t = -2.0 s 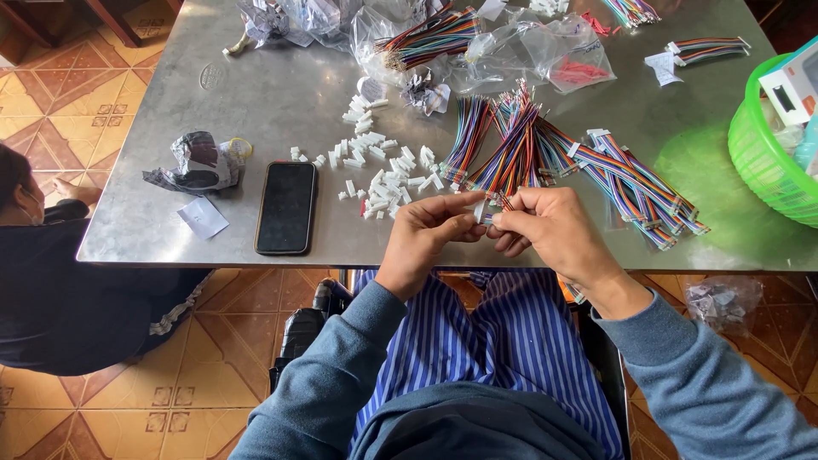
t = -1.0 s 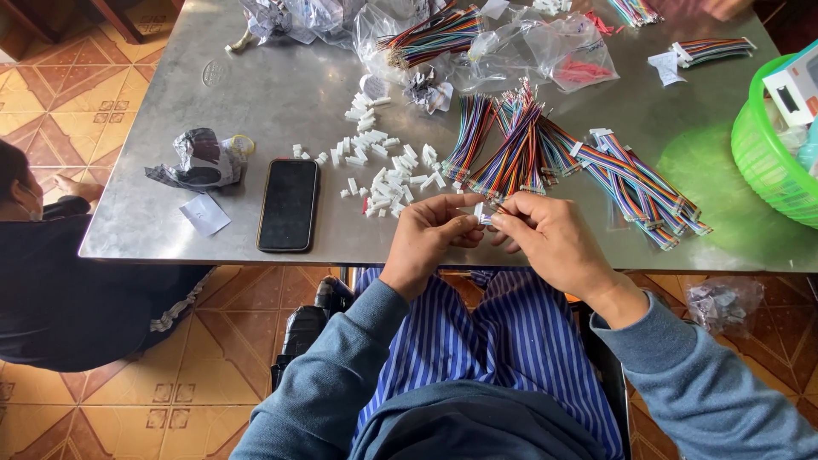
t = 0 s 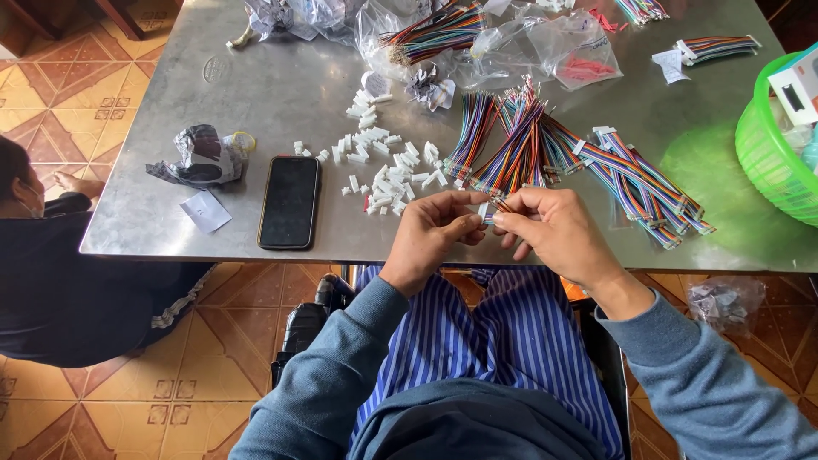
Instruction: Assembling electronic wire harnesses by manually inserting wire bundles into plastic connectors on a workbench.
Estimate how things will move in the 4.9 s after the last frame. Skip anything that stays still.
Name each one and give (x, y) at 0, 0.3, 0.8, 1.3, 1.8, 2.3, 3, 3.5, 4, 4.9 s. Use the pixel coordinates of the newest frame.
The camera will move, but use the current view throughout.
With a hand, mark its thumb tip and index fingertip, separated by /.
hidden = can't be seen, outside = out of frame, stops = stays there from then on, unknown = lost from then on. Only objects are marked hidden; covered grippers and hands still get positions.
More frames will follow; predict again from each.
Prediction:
multicolored wire harness with white connectors: (504, 212) (501, 215) (495, 212) (497, 213) (490, 198) (497, 200) (503, 221) (508, 227) (509, 229) (489, 224)
left hand: (479, 220)/(483, 196) (476, 214)/(480, 193) (477, 199)/(481, 208) (478, 190)/(484, 198) (515, 245)/(507, 252) (502, 244)/(503, 250) (509, 275)/(506, 282) (512, 283)/(510, 290) (510, 265)/(508, 267) (503, 269)/(494, 272)
right hand: (497, 220)/(494, 223) (493, 222)/(488, 228) (482, 214)/(477, 221) (488, 203)/(487, 208) (512, 189)/(497, 186) (493, 234)/(496, 233) (508, 213)/(511, 216) (517, 201)/(519, 205) (517, 196)/(519, 205) (499, 215)/(501, 222)

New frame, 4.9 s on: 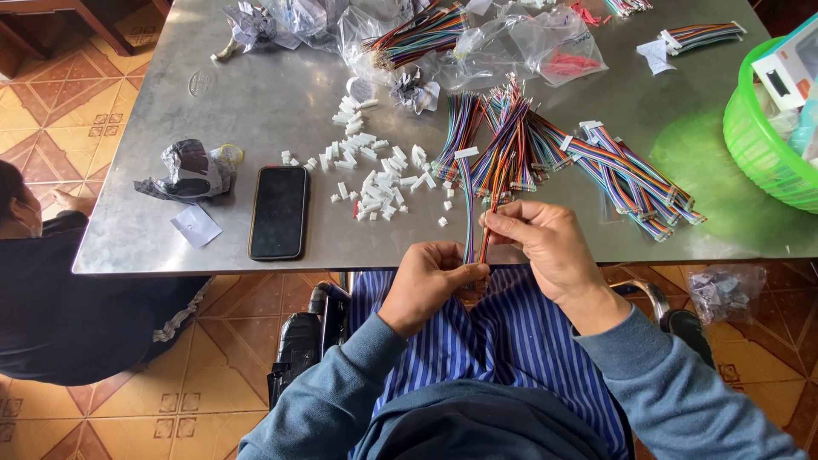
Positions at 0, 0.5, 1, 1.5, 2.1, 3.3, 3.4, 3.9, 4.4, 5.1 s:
multicolored wire harness with white connectors: (476, 225) (475, 220) (482, 223) (482, 223) (483, 227) (494, 292) (497, 287) (523, 285) (503, 257) (515, 269)
left hand: (491, 269)/(484, 273) (490, 269)/(481, 270) (492, 274)/(485, 276) (494, 274)/(485, 276) (496, 275)/(487, 278) (480, 230)/(472, 230) (481, 228)/(472, 227) (484, 238)/(476, 234) (467, 219)/(467, 231) (463, 213)/(470, 227)
right hand: (485, 216)/(488, 223) (474, 237)/(479, 239) (486, 223)/(492, 229) (497, 203)/(504, 207) (496, 202)/(503, 203) (467, 247)/(468, 242) (468, 246)/(469, 239) (480, 257)/(481, 252) (477, 238)/(476, 234) (480, 235)/(480, 236)

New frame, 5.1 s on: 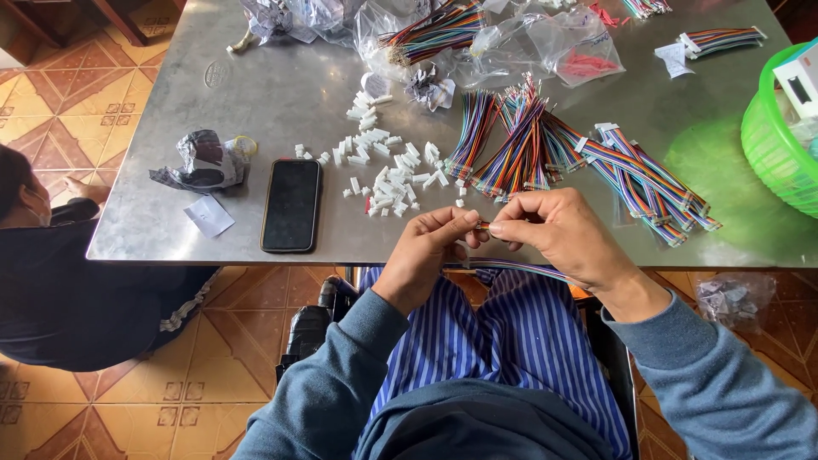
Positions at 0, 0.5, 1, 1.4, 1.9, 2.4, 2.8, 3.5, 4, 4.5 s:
multicolored wire harness with white connectors: (530, 268) (526, 264) (529, 267) (529, 269) (541, 263) (528, 253) (520, 251) (535, 259) (536, 270) (536, 267)
left hand: (479, 211)/(485, 225) (480, 215)/(480, 226) (473, 215)/(473, 232) (479, 218)/(477, 234) (482, 229)/(486, 218) (479, 214)/(487, 215) (484, 215)/(483, 223) (477, 212)/(483, 216) (468, 214)/(470, 203) (468, 213)/(472, 203)
right hand: (495, 233)/(495, 235) (490, 228)/(496, 236) (486, 228)/(487, 231) (486, 231)/(489, 231) (508, 210)/(508, 214) (497, 221)/(501, 225) (494, 227)/(494, 229) (505, 210)/(507, 211) (498, 222)/(502, 222) (487, 221)/(490, 220)

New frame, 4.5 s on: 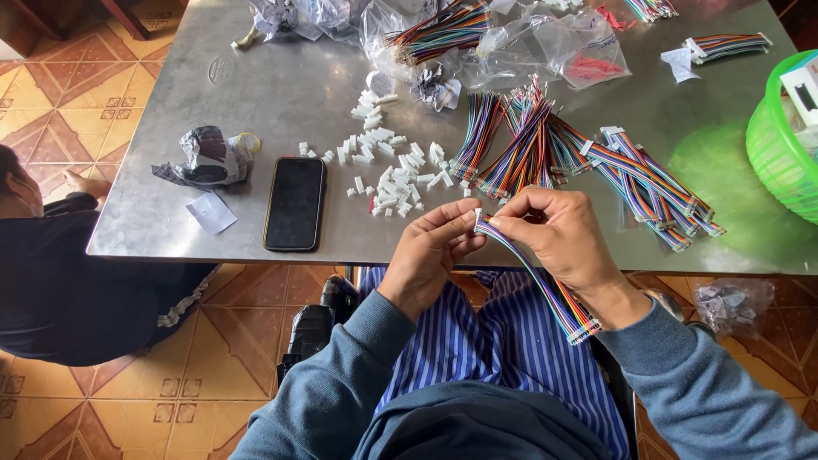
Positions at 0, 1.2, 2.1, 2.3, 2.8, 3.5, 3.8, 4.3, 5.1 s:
multicolored wire harness with white connectors: (542, 271) (554, 270) (554, 267) (551, 267) (547, 265) (544, 264) (542, 266) (530, 262) (493, 241)
right hand: (493, 223)/(496, 223) (502, 223)/(506, 223) (505, 219)/(503, 227) (500, 222)/(501, 227) (497, 223)/(497, 226) (494, 224)/(498, 228) (495, 224)/(494, 227) (493, 220)/(489, 223) (484, 219)/(479, 228)

